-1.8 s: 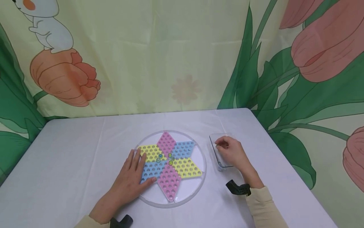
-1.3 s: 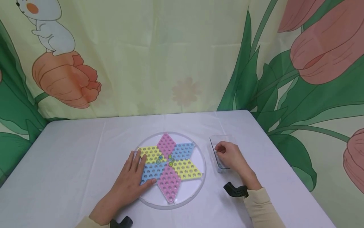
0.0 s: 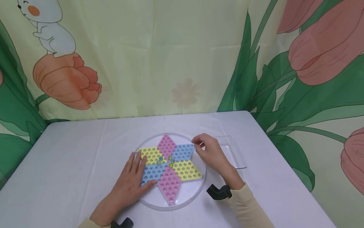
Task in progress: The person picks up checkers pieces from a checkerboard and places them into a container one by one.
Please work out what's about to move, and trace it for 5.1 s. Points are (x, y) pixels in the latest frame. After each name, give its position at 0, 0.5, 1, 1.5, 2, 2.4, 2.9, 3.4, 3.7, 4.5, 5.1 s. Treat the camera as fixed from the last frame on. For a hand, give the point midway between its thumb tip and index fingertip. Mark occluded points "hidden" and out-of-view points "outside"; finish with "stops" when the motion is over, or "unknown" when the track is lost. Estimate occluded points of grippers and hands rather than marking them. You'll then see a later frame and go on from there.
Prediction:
blue glass marble: (173, 161) (173, 161) (173, 161) (173, 161) (172, 160) (172, 159) (177, 157) (181, 152) (186, 149) (197, 142) (208, 140)
right hand: (196, 144) (182, 150) (176, 157) (174, 161) (173, 162) (174, 160) (178, 157) (182, 153) (188, 149) (199, 143) (210, 140)

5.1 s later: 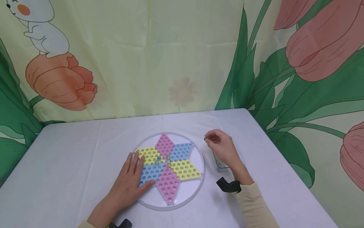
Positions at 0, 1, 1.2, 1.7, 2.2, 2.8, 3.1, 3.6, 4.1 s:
blue glass marble: (206, 139) (213, 143) (213, 145) hidden hidden hidden hidden hidden hidden
right hand: (208, 139) (215, 143) (214, 145) (214, 150) (215, 147) (204, 141) (197, 143) (185, 147) (173, 158)

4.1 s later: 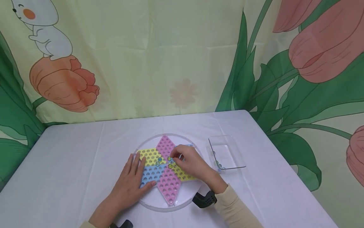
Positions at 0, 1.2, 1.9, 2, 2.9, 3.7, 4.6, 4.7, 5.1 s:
yellow glass marble: (170, 167) (169, 165) (172, 157) (175, 155) (195, 141) (211, 138) (213, 144) (213, 144) hidden
right hand: (174, 159) (169, 168) (173, 158) (175, 156) (197, 142) (213, 136) (214, 144) (214, 145) (214, 147)

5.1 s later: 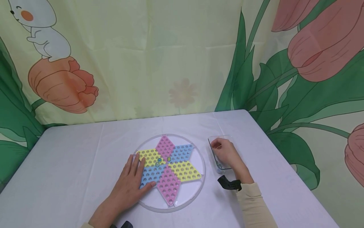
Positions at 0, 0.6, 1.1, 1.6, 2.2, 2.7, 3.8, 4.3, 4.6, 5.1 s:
yellow glass marble: (169, 159) (169, 159) (169, 159) (169, 159) (169, 159) (169, 159) (168, 159) (169, 158) (171, 154) (179, 149)
right hand: (213, 148) (214, 146) (208, 139) (198, 141) (185, 146) (173, 152) (168, 162) (170, 159) (172, 156) (179, 150)

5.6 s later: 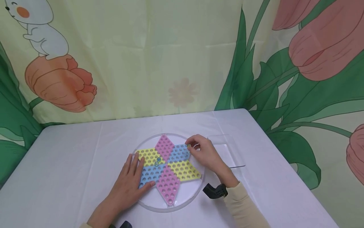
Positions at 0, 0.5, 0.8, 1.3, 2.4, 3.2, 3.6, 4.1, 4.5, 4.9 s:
yellow glass marble: (189, 146) (202, 140) (207, 139) (213, 139) (215, 150) hidden hidden hidden hidden (217, 156)
right hand: (189, 147) (202, 140) (207, 139) (214, 138) (217, 151) (216, 145) (207, 141) (197, 141) (189, 143) (182, 145)

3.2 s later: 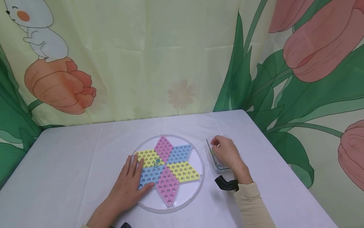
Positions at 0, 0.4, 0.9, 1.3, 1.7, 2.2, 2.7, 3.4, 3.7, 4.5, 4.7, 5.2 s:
right hand: (214, 145) (205, 141) (196, 141) (188, 144) (181, 146) (172, 148) (165, 150) (160, 156) (160, 157) (158, 162) (158, 162) (161, 159)

